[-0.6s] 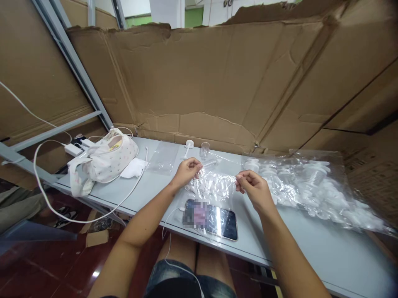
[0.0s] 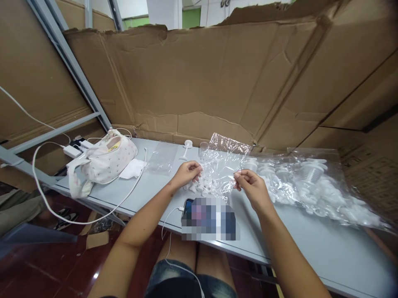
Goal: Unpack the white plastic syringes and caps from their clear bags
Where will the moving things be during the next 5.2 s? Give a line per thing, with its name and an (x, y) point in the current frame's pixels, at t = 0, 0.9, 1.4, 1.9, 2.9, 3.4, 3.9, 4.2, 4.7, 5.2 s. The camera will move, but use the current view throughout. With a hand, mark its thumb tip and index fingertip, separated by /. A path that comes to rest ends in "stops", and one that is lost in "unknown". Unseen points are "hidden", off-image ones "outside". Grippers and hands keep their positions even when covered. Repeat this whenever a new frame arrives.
clear empty plastic bag: (223, 166) (232, 155) (219, 149) (212, 154) (215, 160) (194, 152) (165, 160) stops
left hand: (205, 168)/(200, 171) (205, 168)/(202, 170) (201, 164)/(201, 164) (204, 169)/(201, 165) (208, 172)/(204, 161) (188, 155)/(186, 149) (154, 165)/(151, 151) (149, 167)/(150, 156) (150, 167)/(152, 158) (160, 168)/(157, 160)
right hand: (233, 174)/(236, 177) (234, 174)/(235, 176) (224, 181)/(225, 183) (226, 179)/(231, 176) (225, 176)/(230, 161) (216, 189)/(221, 165) unknown

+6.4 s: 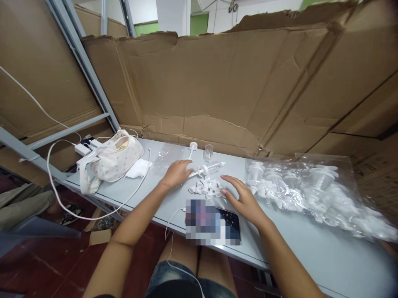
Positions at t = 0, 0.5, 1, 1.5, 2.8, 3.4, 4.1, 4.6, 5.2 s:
large clear syringe with white plunger: (206, 170) (211, 167) (222, 167) (249, 179) (251, 178) (248, 178) (247, 178) (249, 177) (250, 178)
small white nozzle cap: (223, 164) (226, 165) (223, 174) (220, 186) (224, 183) (219, 182) stops
left hand: (192, 169)/(192, 162) (200, 168)/(205, 162) (222, 176)/(230, 176) (235, 192)/(230, 177) (224, 175)/(221, 192) (226, 187)/(220, 185) (222, 181)/(219, 189) (222, 180)/(221, 180) (219, 175)/(214, 193)
right hand: (224, 190)/(219, 177) (225, 190)/(221, 177) (230, 184)/(235, 167) (237, 182)/(238, 175) (239, 184)/(241, 175) (236, 184)/(237, 176) (236, 181)/(234, 177) (237, 181)/(236, 175) (239, 180)/(239, 175)

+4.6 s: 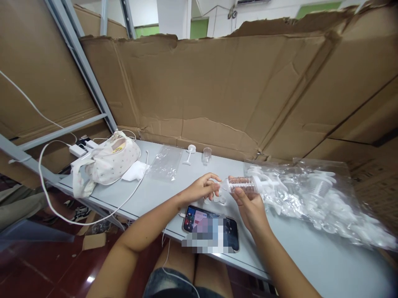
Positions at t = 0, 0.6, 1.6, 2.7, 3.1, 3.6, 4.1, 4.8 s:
large clear syringe with white plunger: (248, 185) (249, 184) (251, 184) (248, 180) (245, 181) (222, 189) (231, 178) (222, 181)
left hand: (221, 185)/(220, 184) (218, 180)/(212, 198) (193, 180)/(196, 181) (199, 182)/(200, 182) (210, 177)/(212, 173) (234, 190)/(237, 183) (233, 174)/(227, 160) (198, 147)/(200, 145)
right hand: (236, 186)/(235, 180) (238, 186)/(237, 180) (239, 186)/(240, 180) (241, 186)/(242, 180) (237, 188)/(238, 181) (231, 199)/(217, 197) (231, 190)/(226, 181) (224, 194)/(223, 183)

